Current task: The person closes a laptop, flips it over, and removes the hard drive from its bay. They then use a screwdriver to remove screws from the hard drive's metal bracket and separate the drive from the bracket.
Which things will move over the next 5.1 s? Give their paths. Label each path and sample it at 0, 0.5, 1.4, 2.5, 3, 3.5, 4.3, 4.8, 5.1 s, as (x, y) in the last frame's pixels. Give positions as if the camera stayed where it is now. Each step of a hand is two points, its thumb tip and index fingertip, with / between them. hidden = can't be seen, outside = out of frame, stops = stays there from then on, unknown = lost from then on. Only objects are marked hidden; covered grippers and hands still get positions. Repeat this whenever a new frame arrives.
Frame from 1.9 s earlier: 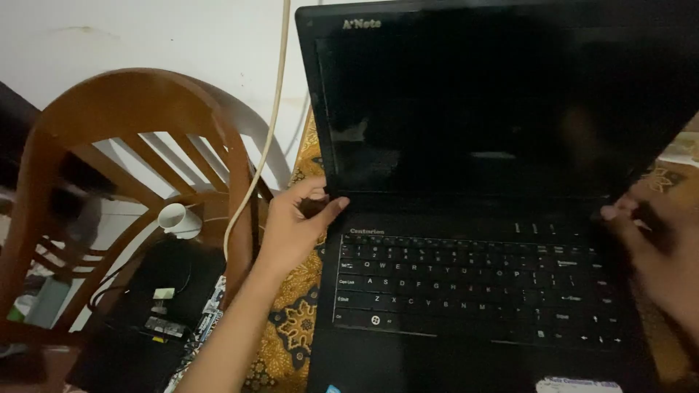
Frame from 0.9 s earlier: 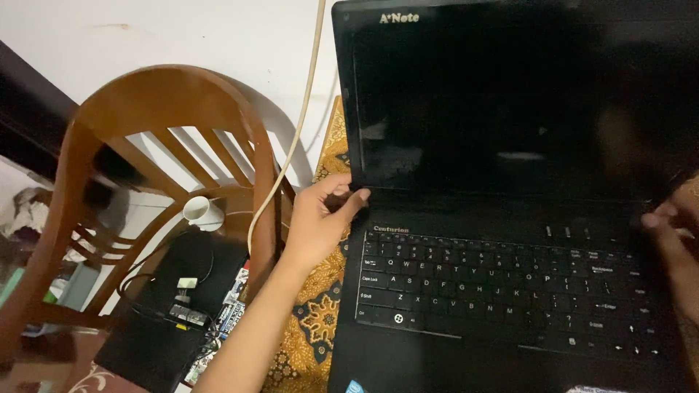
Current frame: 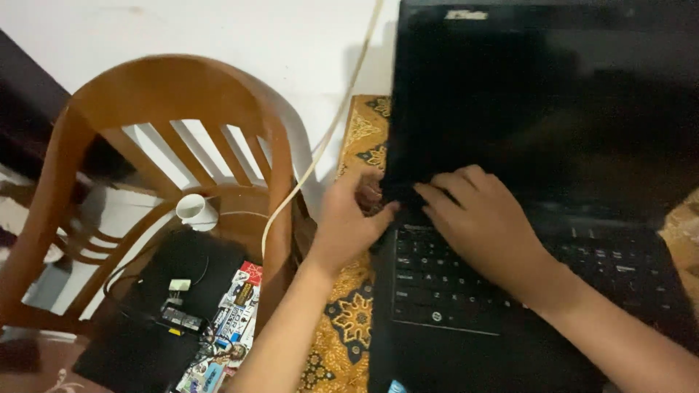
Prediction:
black laptop with stickers: (530, 213) (501, 220) (521, 220) (524, 217) (530, 215) stops
left hand: (397, 205)/(384, 182) (391, 209)/(381, 183) (385, 203)/(382, 181) (391, 198)/(393, 188) (392, 201)/(397, 193) (381, 191)/(387, 193) (380, 186)/(388, 180) (386, 185)/(389, 183) (387, 180)/(391, 189)
right hand: (429, 208)/(418, 186) (423, 200)/(408, 186) (438, 209)/(410, 184) stops

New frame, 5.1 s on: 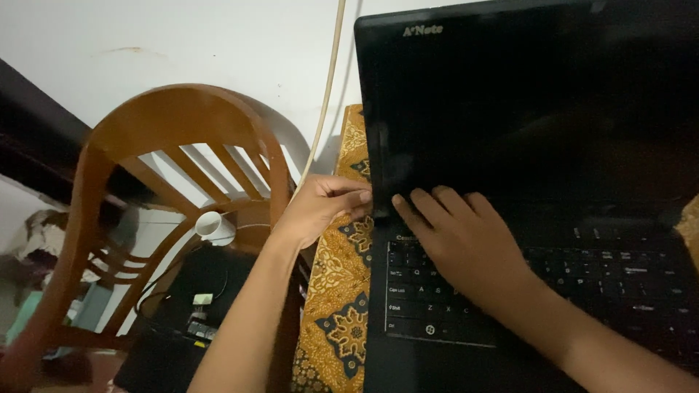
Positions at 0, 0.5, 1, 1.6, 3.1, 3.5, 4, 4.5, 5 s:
black laptop with stickers: (524, 218) (518, 220) (511, 219) (517, 221) (541, 236) (556, 239) (562, 246) (553, 249) (554, 308)
left hand: (372, 194)/(377, 202) (374, 198)/(374, 205) (372, 199)/(378, 200) (375, 199)/(374, 206) (387, 204)/(382, 213) (403, 202)/(365, 222) (386, 191)/(393, 178) (379, 188)/(378, 178) (368, 242)/(380, 232)
right hand: (429, 223)/(398, 197) (431, 226)/(398, 200) (448, 227)/(395, 201) (429, 224)/(390, 200) outside outside outside outside outside

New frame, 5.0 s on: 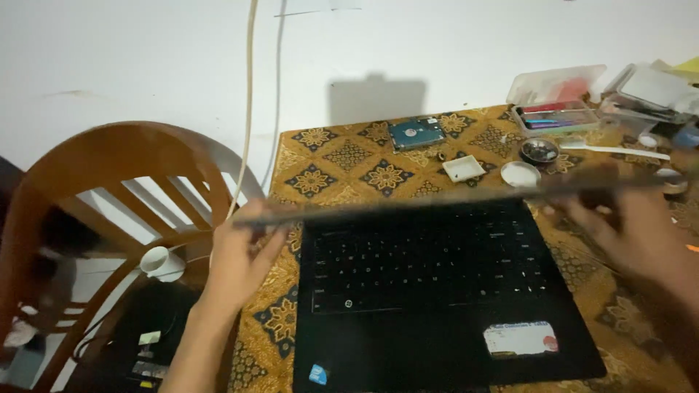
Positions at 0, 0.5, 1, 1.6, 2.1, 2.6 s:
black laptop with stickers: (431, 262) (438, 290) (434, 281) (439, 280) (444, 283) (445, 292)
left hand: (285, 227)/(294, 219) (302, 288)/(303, 272) (299, 297)/(306, 283) (318, 258)/(296, 239) (340, 262)/(320, 251) (347, 280)/(321, 233)
right hand: (565, 193)/(551, 194) (574, 268)/(546, 249) (570, 280)/(538, 257) (531, 236)/(540, 224) (521, 230)/(522, 226) (554, 222)/(540, 205)

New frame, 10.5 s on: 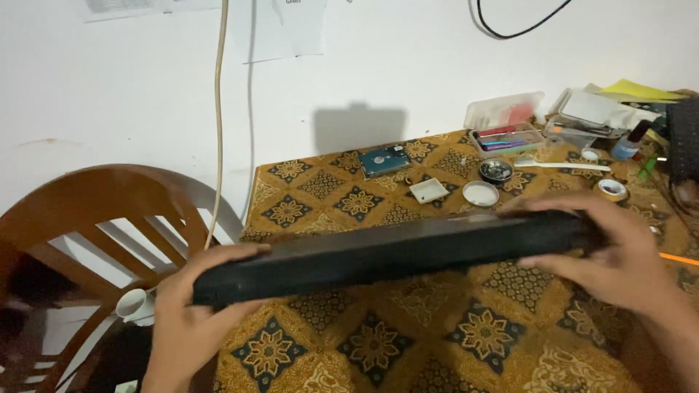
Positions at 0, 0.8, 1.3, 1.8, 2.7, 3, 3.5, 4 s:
black laptop with stickers: (395, 253) (390, 315) (382, 321) (391, 329) (414, 331) (414, 329) (415, 329) (422, 333)
left hand: (267, 295)/(250, 242) outside/(299, 368) outside/(316, 387) unknown
right hand: (526, 268)/(531, 205) (580, 363)/(544, 334) (584, 389)/(544, 342) outside/(535, 332) outside/(570, 349) outside/(565, 338) outside/(570, 334) outside/(598, 354)

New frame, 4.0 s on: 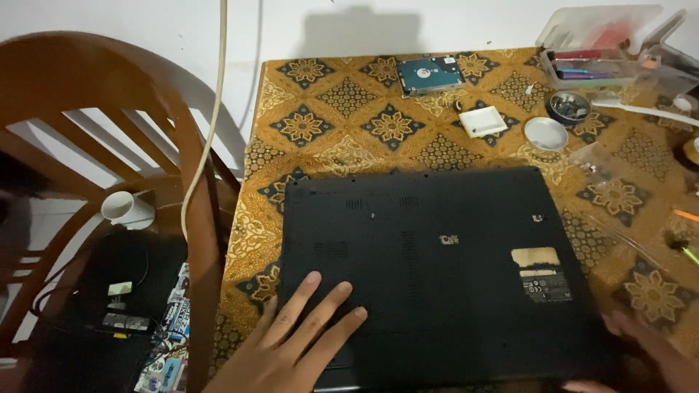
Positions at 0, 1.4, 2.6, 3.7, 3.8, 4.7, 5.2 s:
black laptop with stickers: (435, 276) (426, 261) stops
hard drive in metal bracket: (429, 74) (429, 74) (429, 74) (410, 64) (412, 56) (488, 258) (479, 258)
left hand: outside/(368, 311) (454, 191)/(415, 164) (381, 300)/(347, 237) (358, 300)/(360, 281) (358, 287)/(358, 272) (492, 316)/(471, 219) (468, 275)/(464, 202)
right hand: (603, 368)/(602, 312) (468, 185)/(475, 173) (453, 260)/(459, 161) (376, 76)/(419, 34) (388, 70)/(430, 23) (465, 266)/(495, 228) (520, 283)/(491, 204)

